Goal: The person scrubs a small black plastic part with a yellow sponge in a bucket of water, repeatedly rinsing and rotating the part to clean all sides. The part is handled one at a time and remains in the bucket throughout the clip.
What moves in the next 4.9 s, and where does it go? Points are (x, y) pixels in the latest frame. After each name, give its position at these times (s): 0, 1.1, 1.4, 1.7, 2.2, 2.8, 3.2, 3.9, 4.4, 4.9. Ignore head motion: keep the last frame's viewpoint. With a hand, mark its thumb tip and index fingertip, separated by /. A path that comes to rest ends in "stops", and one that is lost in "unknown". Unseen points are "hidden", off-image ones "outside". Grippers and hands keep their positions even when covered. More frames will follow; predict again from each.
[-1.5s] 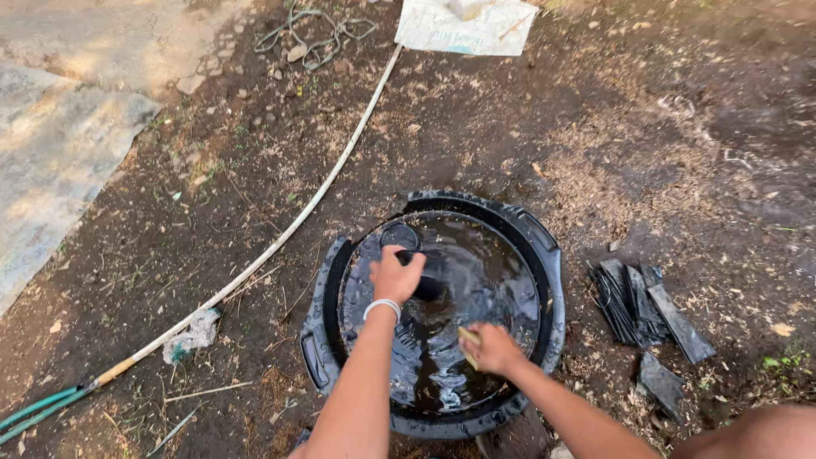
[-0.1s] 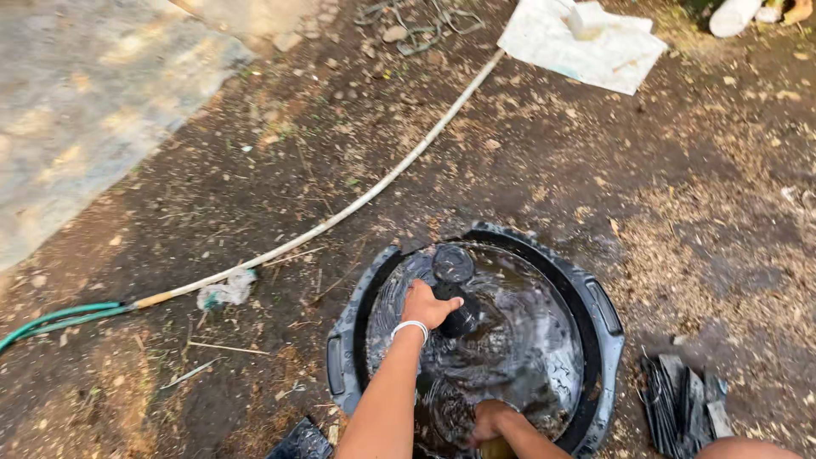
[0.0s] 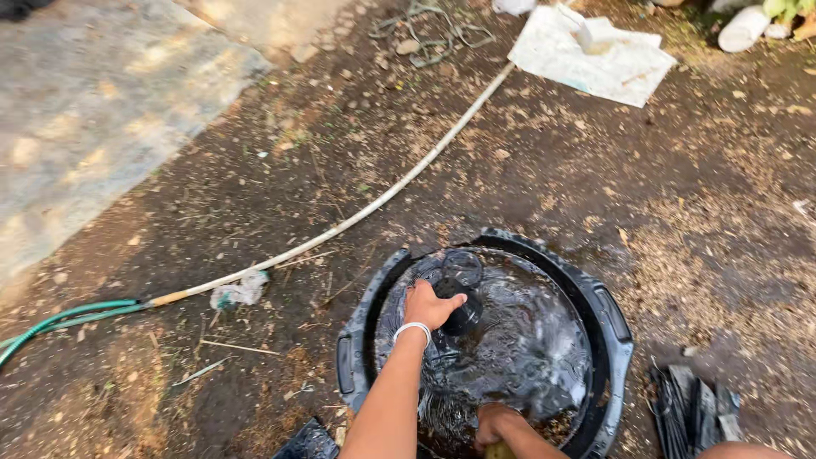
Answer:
yellow sponge: (498, 451) (548, 333) (563, 299) (563, 318) (558, 322) (553, 322) (561, 312) (537, 298) (542, 293) (530, 308)
small black plastic pot: (460, 311) (337, 309) (165, 453) outside outside hidden hidden hidden hidden hidden
small black plastic pot: hidden hidden hidden hidden hidden hidden (526, 322) (488, 279) (514, 300) (510, 303)
left hand: (464, 298)/(422, 285) (356, 302)/(315, 273) (196, 425)/(152, 411) outside (310, 434)/(267, 404) (565, 383)/(557, 338) (538, 352)/(519, 302) (500, 312)/(482, 256) (522, 336)/(512, 271) (523, 332)/(520, 274)
right hand: (479, 442)/(494, 431) (541, 274)/(543, 270) (522, 301)/(539, 299) (516, 325)/(555, 322) (538, 315)/(555, 303) (536, 315)/(556, 304) (539, 294)/(573, 279) (533, 297)/(531, 281) (541, 292)/(538, 277) (535, 306)/(528, 288)

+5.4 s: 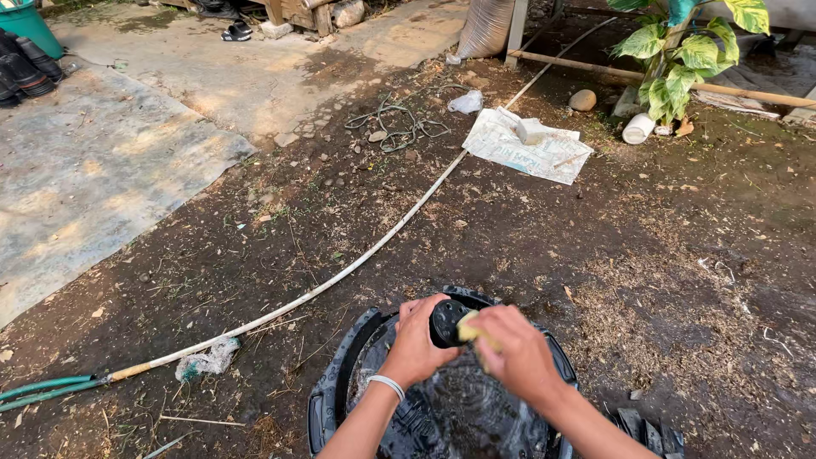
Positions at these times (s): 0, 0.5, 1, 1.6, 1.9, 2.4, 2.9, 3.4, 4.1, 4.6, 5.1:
yellow sponge: (474, 333) (449, 340) (466, 336) (487, 315) (488, 308) (474, 320) (469, 320) (449, 332) (465, 311) (449, 334) (492, 322)
small black plastic pot: (447, 324) (456, 327) (448, 316) (445, 304) (448, 293) (443, 297) (459, 335) (459, 336) (459, 336) (445, 312) (449, 313)
left hand: (461, 354)/(449, 301) (465, 365)/(461, 311) (462, 345)/(448, 293) (438, 306)/(444, 286) (427, 303)/(438, 285) (427, 293)/(437, 289) (448, 305)/(459, 323) (417, 296)/(468, 316) (448, 321)/(459, 331) (423, 305)/(436, 302) (419, 292)/(446, 293)
right hand: (480, 342)/(472, 328) (467, 350)/(461, 336) (473, 342)/(464, 326) (486, 309)/(495, 288) (485, 303)/(503, 281) (470, 319)/(481, 287) (471, 335)/(463, 299) (454, 341)/(449, 320) (470, 323)/(477, 303) (458, 354)/(463, 325) (495, 309)/(506, 301)

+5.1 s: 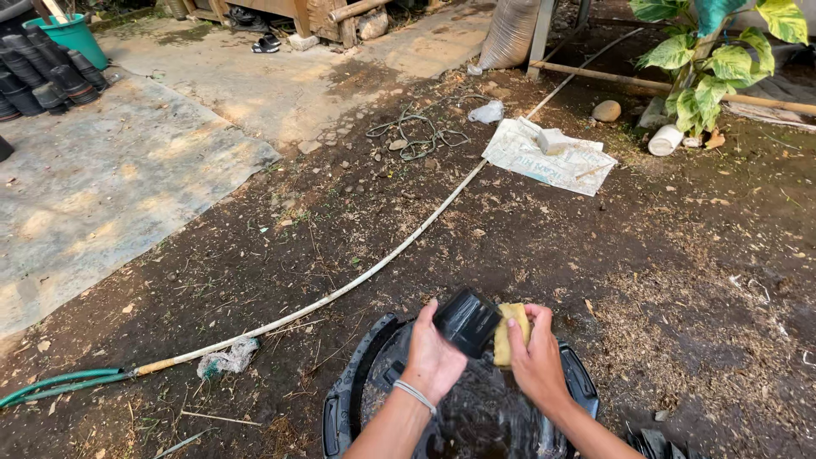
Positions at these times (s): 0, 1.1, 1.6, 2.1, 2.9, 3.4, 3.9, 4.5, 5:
yellow sponge: (510, 331) (504, 320) (507, 316) (521, 313) (519, 319) (529, 315) (537, 299) (509, 321) (521, 318)
small black plastic pot: (467, 321) (465, 314) (466, 311) (481, 312) (479, 301) (486, 311) (494, 321) (481, 320) (466, 311)
left hand: (436, 300)/(464, 301) (476, 312)/(487, 308) (483, 314)/(496, 319) (453, 304)/(485, 304) (484, 312)/(502, 314) (463, 310)/(484, 315) (497, 323)/(497, 352) (451, 310)/(484, 316) (426, 298)/(461, 298)
right hand: (513, 318)/(525, 310) (509, 313)/(526, 296) (510, 311)/(525, 297) (524, 306)/(536, 294) (517, 310)/(534, 296) (531, 306)/(546, 294) (538, 295)/(543, 277) (509, 315)/(519, 294) (522, 309)/(534, 292)

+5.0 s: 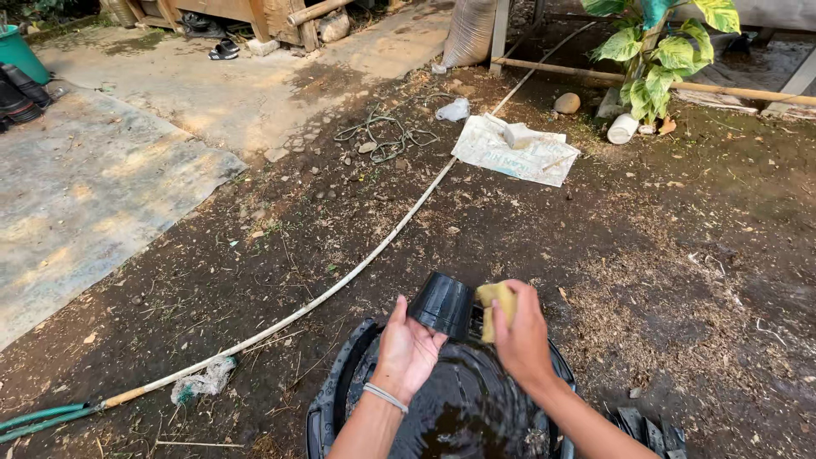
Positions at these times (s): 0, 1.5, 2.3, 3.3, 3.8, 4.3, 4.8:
yellow sponge: (496, 309) (496, 337) hidden (479, 336) (480, 329) (488, 341) (496, 352)
small black plastic pot: (442, 305) (458, 301) (469, 321) (458, 328) (466, 322) (475, 334) (487, 327)
left hand: (402, 294)/(437, 292) (419, 272)/(446, 278) (452, 289)/(464, 303) (431, 295)/(446, 314) (443, 290)/(466, 287) (461, 299)/(481, 308) (469, 294)/(483, 298)
right hand: (497, 300)/(507, 282) (477, 324)/(490, 308) (490, 333)/(490, 329) (483, 333)/(474, 318) (484, 336)/(483, 328) (485, 345)/(482, 338) (495, 329)/(487, 320)

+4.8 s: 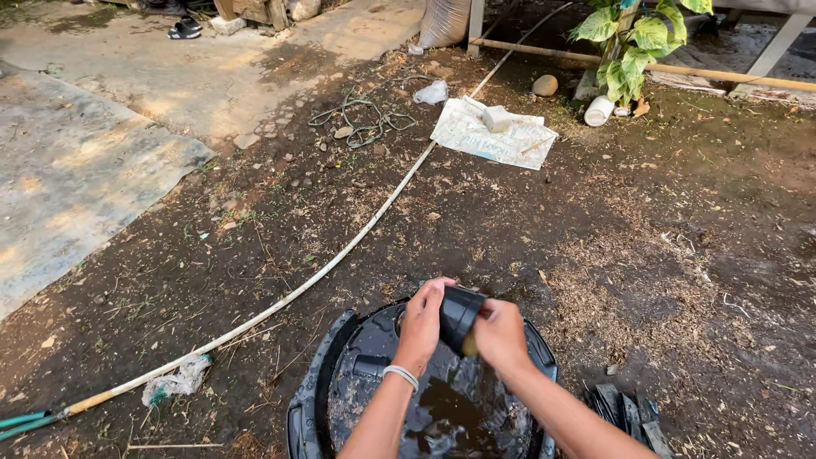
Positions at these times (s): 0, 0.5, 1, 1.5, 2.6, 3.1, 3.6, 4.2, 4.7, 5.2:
yellow sponge: (471, 342) (453, 346) (439, 336) (445, 330) (450, 322) (453, 322) (456, 322) hidden hidden (448, 336)
small black plastic pot: (460, 317) (460, 325) (445, 332) (454, 322) (461, 316) (474, 306) (473, 306) (454, 316) (446, 322) (429, 318)
left hand: (442, 285)/(457, 288) (435, 290)/(460, 301) (423, 293)/(446, 316) (430, 291)/(463, 291) (435, 287)/(459, 288) (435, 288)/(464, 282) (443, 275)/(468, 297) (433, 280)/(460, 291) (428, 279)/(446, 302) (408, 279)/(426, 303)
right hand: (469, 318)/(461, 309) (455, 347)/(444, 342) (449, 325)/(445, 316) (450, 324)/(449, 316) (456, 312)/(457, 305) (467, 314)/(462, 310) (468, 324)/(458, 322) (454, 334)/(443, 332) (466, 328)/(458, 316) (462, 353)/(445, 317)

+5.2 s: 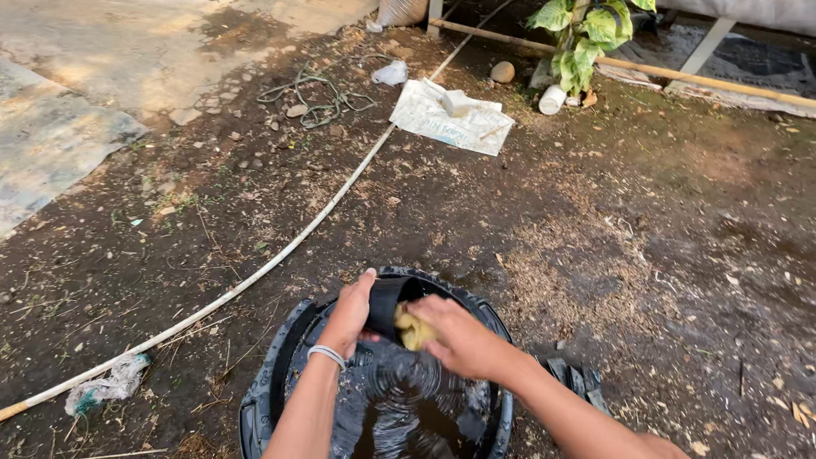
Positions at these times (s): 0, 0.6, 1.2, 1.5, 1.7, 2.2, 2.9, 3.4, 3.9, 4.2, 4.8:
yellow sponge: (413, 326) (418, 335) (409, 301) (409, 313) (412, 309) (421, 297) (435, 279) (421, 305) (416, 288) (434, 280) (410, 299)
small black plastic pot: (393, 309) (406, 311) (371, 299) (392, 310) (401, 308) (411, 311) (416, 285) (413, 298) (383, 280) (396, 288) (395, 307)
left hand: (370, 270)/(389, 293) (384, 273)/(401, 278) (344, 271)/(373, 268) (378, 272)/(392, 278) (381, 273)/(392, 276) (396, 273)/(406, 277) (377, 263)/(401, 247) (399, 267)/(410, 265) (352, 258)/(369, 250) (365, 267)/(382, 253) (378, 267)/(396, 277)
right hand: (427, 342)/(410, 307) (416, 330)/(416, 325) (416, 316)/(412, 283) (420, 326)/(411, 297) (407, 342)/(407, 340) (424, 331)/(420, 324) (451, 285)/(439, 263) (432, 318)/(424, 299) (435, 300)/(423, 279) (451, 292)/(441, 268) (433, 331)/(397, 293)

